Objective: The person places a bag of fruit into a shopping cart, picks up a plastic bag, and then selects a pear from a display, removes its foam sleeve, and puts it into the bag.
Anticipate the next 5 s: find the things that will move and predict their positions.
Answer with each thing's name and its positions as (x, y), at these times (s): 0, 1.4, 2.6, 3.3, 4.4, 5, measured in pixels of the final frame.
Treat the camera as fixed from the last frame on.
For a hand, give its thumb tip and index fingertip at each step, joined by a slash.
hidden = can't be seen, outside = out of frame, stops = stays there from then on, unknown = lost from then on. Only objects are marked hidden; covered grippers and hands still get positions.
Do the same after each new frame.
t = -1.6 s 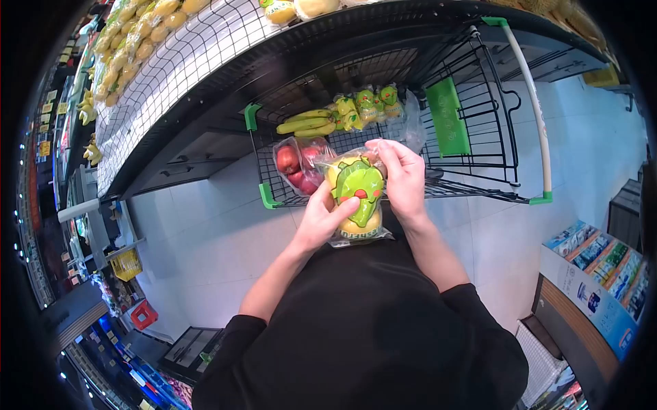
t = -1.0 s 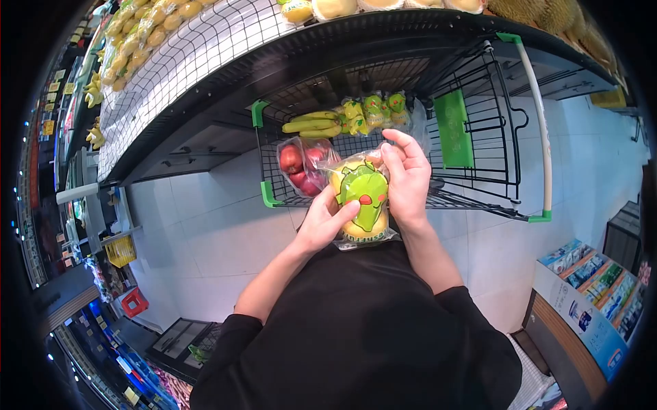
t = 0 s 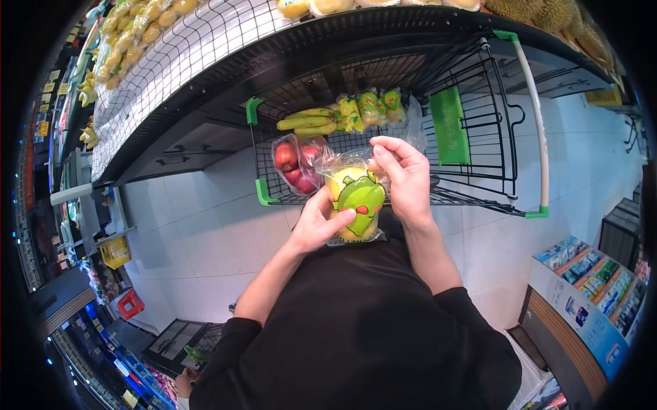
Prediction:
bag of yellow fruit with green cartoon label: (356, 202) (340, 197) (334, 196) (336, 196) (328, 197) (325, 195)
right hand: (376, 150)/(371, 141) (373, 159)/(365, 153) (363, 160)/(361, 148) (367, 153)/(360, 151) (350, 174)/(346, 145) (341, 177)/(334, 156)

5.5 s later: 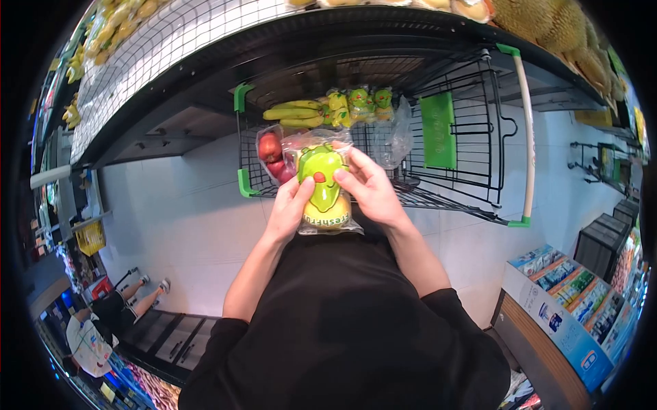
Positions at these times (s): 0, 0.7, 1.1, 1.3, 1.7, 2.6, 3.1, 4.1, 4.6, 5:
bag of yellow fruit with green cartoon label: (323, 184) (345, 141) (375, 102) (376, 93) (377, 94) (372, 100) stops
bag of yellow fruit with green cartoon label: hidden outside outside outside outside outside outside outside (255, 13) (256, 98)
left hand: (311, 178)/(325, 173) (341, 146)/(341, 158) (372, 117)/(367, 112) (376, 111)/(369, 108) (371, 121)/(366, 116) (280, 138)/(285, 135) (236, 30)/(239, 20) outside (241, 10)/(255, 1) (238, 102)/(243, 81)
right hand: (336, 174)/(330, 147) (344, 154)/(352, 140) (373, 112)/(378, 106) (375, 101)/(381, 95) (375, 101)/(383, 99) (315, 159)/(320, 152) (300, 44)/(311, 33) (276, 9)/outside (248, 26)/(269, 7) (257, 93)/(251, 86)

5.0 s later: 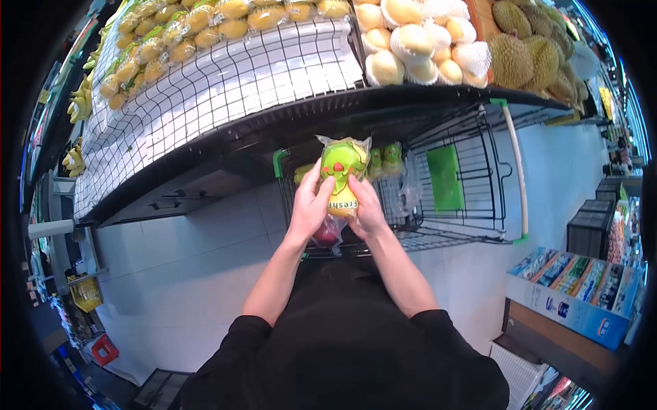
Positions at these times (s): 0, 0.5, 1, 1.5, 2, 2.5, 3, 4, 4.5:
bag of yellow fruit with green cartoon label: (343, 176) (322, 183) (314, 211) (312, 216) (316, 216) (318, 213) (319, 213) (292, 224) (308, 223)
left hand: (330, 180)/(325, 158) (331, 204)/(326, 174) (306, 219)/(322, 198) (299, 220)/(320, 202) (306, 222)/(323, 202) (308, 218)/(322, 200) (311, 217)/(326, 207) (272, 228)/(307, 197) (295, 220)/(294, 194)
right hand: (354, 174)/(340, 165) (319, 230)/(351, 172) (325, 231)/(329, 189) (332, 224)/(334, 191) (340, 221)/(337, 193) (341, 215)/(334, 191) (341, 213)/(332, 194) (328, 231)/(342, 198) (318, 243)/(321, 215)

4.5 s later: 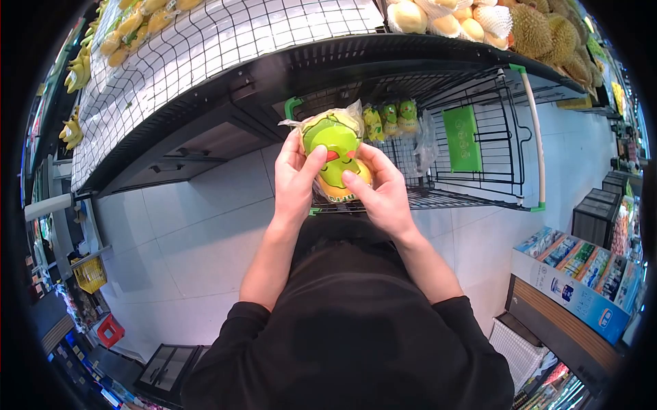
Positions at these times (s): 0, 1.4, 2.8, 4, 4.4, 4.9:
bag of yellow fruit with green cartoon label: (333, 155) (332, 165) (369, 187) (381, 116) stops
left hand: (321, 146)/(318, 121) (298, 139)/(317, 132) (369, 187)/(371, 179) (377, 120)/(373, 122) (379, 113)/(369, 111) (380, 122)/(371, 119)
right hand: (346, 175)/(348, 146) (371, 196)/(365, 180) (391, 152)/(382, 153) (387, 122)/(391, 112) (386, 119)/(394, 108) (385, 121)/(397, 108)

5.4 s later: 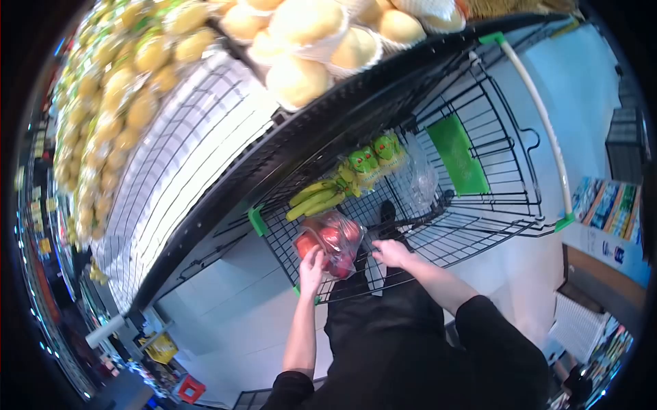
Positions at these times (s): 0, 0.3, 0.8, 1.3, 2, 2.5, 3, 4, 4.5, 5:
black wire shopping cart with green trim: (403, 190) (403, 190) (403, 190) (408, 192) (412, 186) (409, 184) (406, 184) (406, 185) (417, 194) (417, 194)
left hand: (322, 252)/(321, 246) (283, 276)/(268, 267) (293, 277)/(279, 265) (301, 275)/(285, 262) (300, 261)/(286, 245) unknown
right hand: (373, 255)/(374, 243) (378, 271)/(382, 258) (376, 283)/(388, 278) (384, 275)/(395, 273) (386, 261)/(395, 263) (384, 254)/(392, 254) (381, 252)/(391, 253) (376, 246)/(382, 245) (404, 199)/(410, 192) (404, 199)/(408, 199)

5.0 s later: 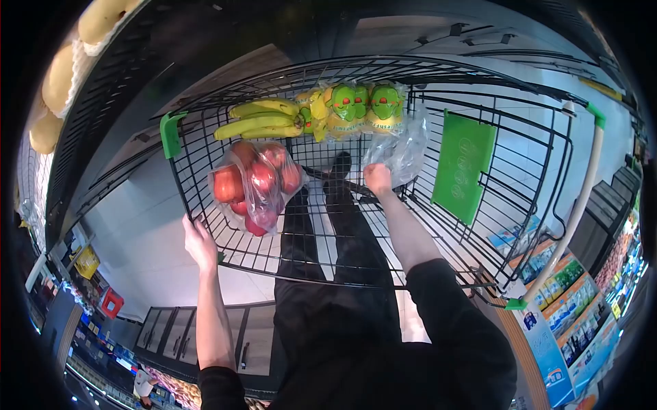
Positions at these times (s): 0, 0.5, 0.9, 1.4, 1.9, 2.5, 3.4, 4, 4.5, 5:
clear plastic produce bag: (398, 152) (344, 230) (335, 213) (348, 222) (335, 197) (333, 200) (338, 201) (319, 197) (312, 196) (308, 209)
left hand: (195, 221)/(190, 213) (312, 224)/(279, 191) (296, 206)/(292, 200) (307, 219)/(306, 201) (295, 195)/(288, 184) (297, 194)/(293, 181) (304, 189)/(304, 181) (291, 203)/(273, 186) (263, 207)/(261, 188) (278, 218)/(278, 200)
right hand: (361, 171)/(366, 171) (370, 240)/(376, 215) (385, 215)/(390, 205) (395, 218)/(393, 213) (382, 208)/(375, 206) (376, 216)/(382, 216) (312, 207)/(316, 182) (293, 190)/(304, 173) (311, 190)/(318, 164) (304, 218)/(297, 199)

